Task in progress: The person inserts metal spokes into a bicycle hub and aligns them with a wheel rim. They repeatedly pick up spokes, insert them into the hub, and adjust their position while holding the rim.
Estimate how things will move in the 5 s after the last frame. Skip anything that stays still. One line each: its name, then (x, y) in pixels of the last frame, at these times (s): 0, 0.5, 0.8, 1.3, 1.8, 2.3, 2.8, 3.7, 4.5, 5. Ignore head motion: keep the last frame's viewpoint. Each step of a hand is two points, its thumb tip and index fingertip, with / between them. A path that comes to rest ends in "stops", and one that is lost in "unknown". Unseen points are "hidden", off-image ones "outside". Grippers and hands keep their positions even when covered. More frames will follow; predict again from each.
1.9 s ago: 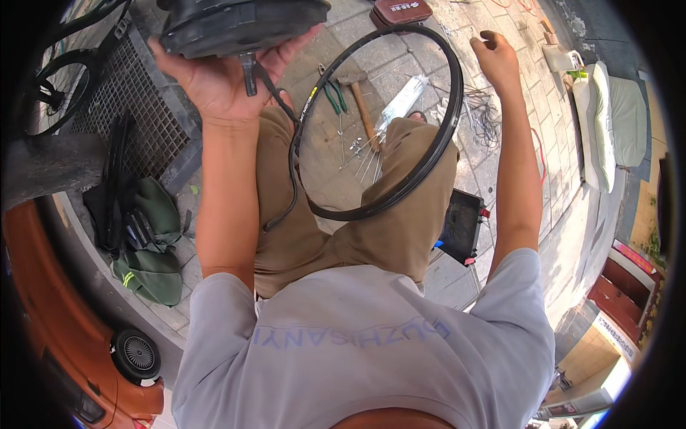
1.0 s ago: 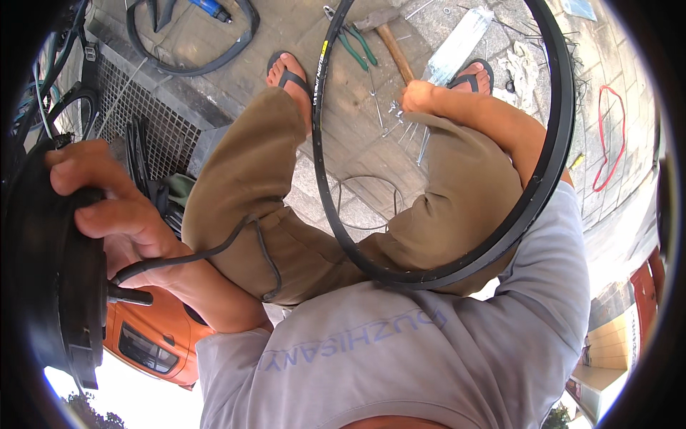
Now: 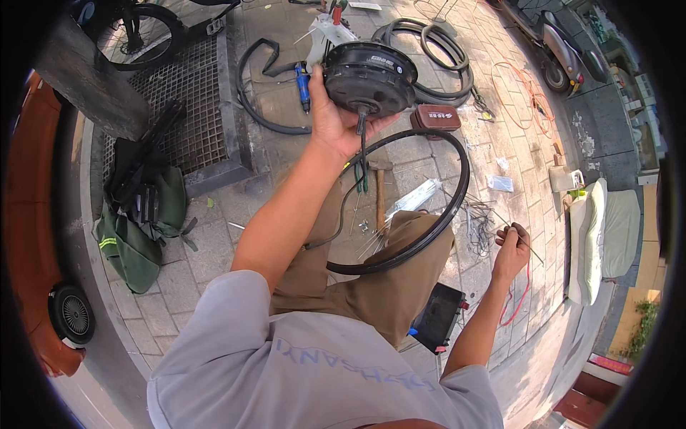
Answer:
black electric hub motor: (369, 77) (373, 80) (365, 76) (353, 72) (348, 75) (348, 76) (347, 73) (346, 71) (353, 69) (352, 68)
silver metal spoke: (517, 234) (433, 118) (403, 100) (394, 107) (394, 104) (390, 103) (386, 105) (361, 119) (389, 104) (396, 99)
left hand: (310, 67)/(371, 68) (323, 65)/(374, 71) (322, 63)/(368, 67) (305, 64)/(354, 63) (296, 69)/(347, 65) (298, 71)/(349, 65) (301, 71)/(348, 62) (300, 69)/(356, 67) (302, 68)/(350, 62) (304, 66)/(348, 61)
right hand: (511, 228)/(510, 224) (418, 109)/(425, 97) (383, 90)/(384, 77) (381, 104)/(382, 88) (379, 96)/(381, 82) (376, 94)/(378, 81) (369, 97)/(374, 85) (379, 112)/(357, 105) (399, 147)/(395, 127) (408, 143)/(401, 122)

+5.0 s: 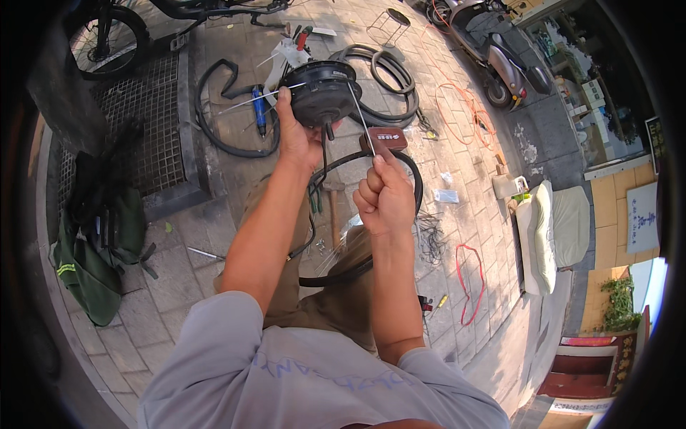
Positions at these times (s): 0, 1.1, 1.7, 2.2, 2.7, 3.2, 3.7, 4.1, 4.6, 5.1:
black electric hub motor: (320, 93) (316, 88) (309, 85) (308, 85) (317, 86) (319, 87) (332, 95) (346, 103) (353, 112) (348, 107)
silver metal spoke: (362, 122) (366, 114) (363, 113) (342, 112) (358, 117) (362, 118) (364, 112) (382, 97) (378, 126) (378, 125)
left hand: (279, 89)/(316, 86) (269, 92)/(310, 80) (267, 86)/(302, 76) (263, 90)/(304, 77) (272, 88)/(308, 75) (278, 86)/(313, 76) (287, 92)/(325, 86) (306, 94)/(345, 101) (316, 96)/(350, 103) (315, 96)/(345, 103)
right hand: (373, 161)/(366, 142) (375, 151)/(368, 136) (376, 148)/(369, 131) (362, 153)/(354, 135) (367, 163)/(370, 139) (380, 161)/(374, 140) (364, 153)/(361, 142) (378, 122)/(368, 127) (398, 96)/(391, 104) (382, 91)/(379, 92)

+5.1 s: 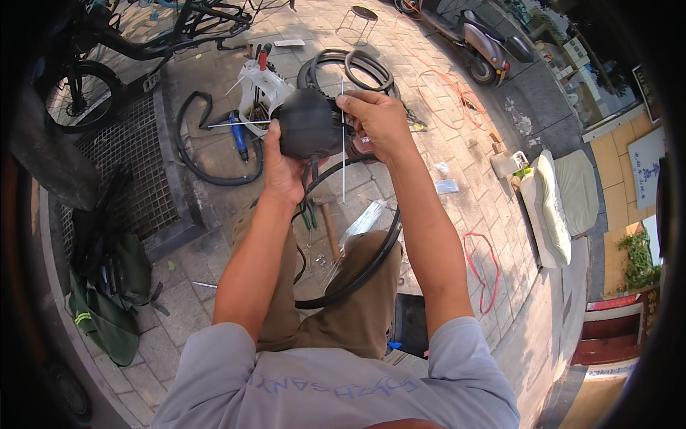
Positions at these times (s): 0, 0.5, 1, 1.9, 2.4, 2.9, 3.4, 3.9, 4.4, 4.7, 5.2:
black electric hub motor: (310, 124) (321, 130) (313, 125) (290, 133) (277, 128) (272, 117) (274, 118) (303, 125) (294, 124) (284, 121) (276, 115)
silver metal spoke: (343, 137) (359, 99) (353, 77) hidden hidden hidden hidden hidden hidden hidden hidden
silver metal spoke: hidden hidden hidden hidden hidden hidden (314, 209) (451, 238) (340, 149) (325, 140) (329, 140)
silver metal spoke: hidden hidden hidden hidden hidden hidden (314, 209) (455, 236) (359, 149) (343, 135) (377, 145)
left hand: (271, 121)/(308, 119) (274, 120)/(312, 118) (265, 118)/(308, 115) (241, 121)/(295, 111) (257, 132)/(286, 107) (265, 116)/(284, 113) (256, 122)/(284, 111) (255, 127)/(309, 116) (246, 132)/(302, 118) (236, 129)/(290, 114) (227, 129)/(280, 109)
right hand: (339, 101)/(338, 101) (359, 52)/(358, 61) (359, 20)/(361, 32) (430, 151)/(432, 149) (345, 250)/(343, 246) (333, 275)/(332, 274) (334, 218)/(331, 215) (454, 234)/(451, 235) (362, 187)/(358, 178) (345, 172)/(341, 165) (345, 175)/(336, 168)

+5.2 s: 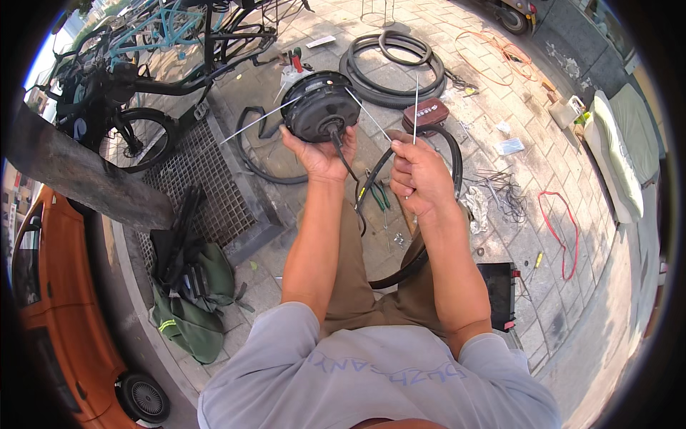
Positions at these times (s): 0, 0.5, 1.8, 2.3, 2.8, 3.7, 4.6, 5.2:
black electric hub motor: (319, 106) (329, 103) (341, 105) (372, 112) (367, 110) (351, 108) (362, 110) (360, 108)
silver metal spoke: (370, 116) (381, 116) (374, 104) (402, 105) (400, 77) (387, 65) (314, 84) (310, 93)
silver metal spoke: (416, 110) (424, 111) (405, 109) (428, 70) (402, 36) (394, 19) (317, 17) (373, 80)
left hand: (277, 129)/(323, 101) (280, 122)/(324, 100) (292, 122)/(336, 100) (322, 116)/(370, 105) (317, 117)/(372, 103) (303, 122)/(356, 100) (318, 122)/(373, 103) (314, 127)/(372, 102)
right hand: (393, 145)/(383, 141) (399, 146)/(392, 137) (384, 131)/(376, 124) (419, 94)/(417, 109) (394, 48)/(393, 56) (379, 48)/(387, 55) (296, 45)/(313, 49) (381, 141)/(392, 83)

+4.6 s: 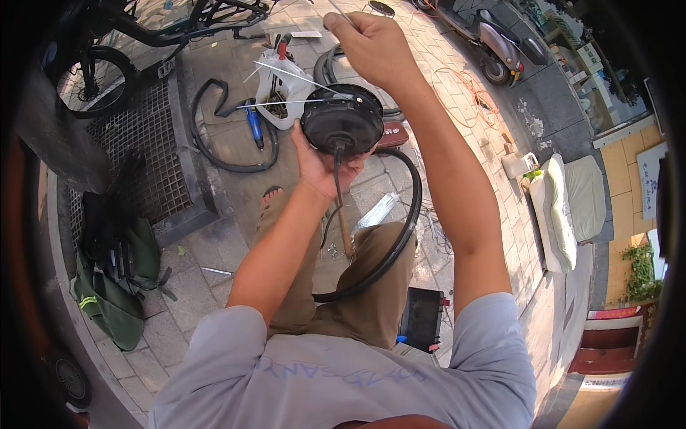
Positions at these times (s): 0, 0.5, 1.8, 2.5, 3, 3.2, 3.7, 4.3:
black electric hub motor: (342, 119) (342, 117) (357, 102) (327, 92) (326, 94) (329, 97) (333, 94) (339, 95)
silver metal spoke: (341, 13) (365, 94) (351, 84) (359, 92) (349, 104) (353, 105) (377, 117) (367, 106)
left hand: (294, 118)/(354, 115) (289, 124)/(355, 115) (316, 94)/(364, 87) (286, 98)/(340, 91) (284, 95)/(327, 87) (288, 96)/(329, 91) (295, 94)/(326, 89) (300, 95)/(326, 94)
right hand: (308, 33)/(319, 43) (355, 157)/(381, 102) (385, 116)/(377, 56) (398, 133)/(392, 129) (387, 146)/(378, 127) (389, 144)/(377, 124) (402, 158)/(388, 138) (391, 152)/(387, 132)

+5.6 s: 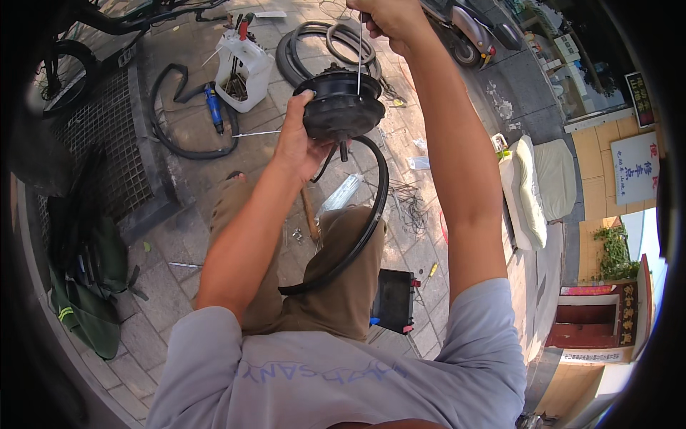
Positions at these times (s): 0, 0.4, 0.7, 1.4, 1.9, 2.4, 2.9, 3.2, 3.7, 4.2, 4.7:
black electric hub motor: (340, 104) (321, 104) (267, 113) (222, 75) (218, 82) (239, 82) (268, 75) (274, 75) (270, 74) (269, 72) (267, 68)
silver metal spoke: (360, 54) (221, 68) hidden hidden hidden hidden hidden hidden hidden hidden hidden
silver metal spoke: hidden hidden hidden (317, 257) (315, 257) (315, 258) (379, 249) (437, 238) (298, 87) (295, 79) (317, 83)
left hand: (305, 92)/(335, 98) (293, 84)/(327, 85) (231, 77)/(282, 71) (211, 68)/(240, 74) (211, 72)/(238, 83) (230, 74)/(254, 77) (235, 76)/(277, 66) (229, 83)/(285, 71) (220, 83)/(281, 72) (227, 77)/(274, 70) (220, 74)/(262, 60)
right hand: (353, 3)/(356, 15) (260, 40)/(271, 22) (416, 108)/(415, 108) (343, 282)/(345, 286) (342, 288)/(344, 292) (337, 295)/(338, 298) (344, 291)/(344, 291) (436, 248)/(435, 240) (330, 143)/(324, 119) (313, 123)/(305, 103) (328, 127)/(318, 103)

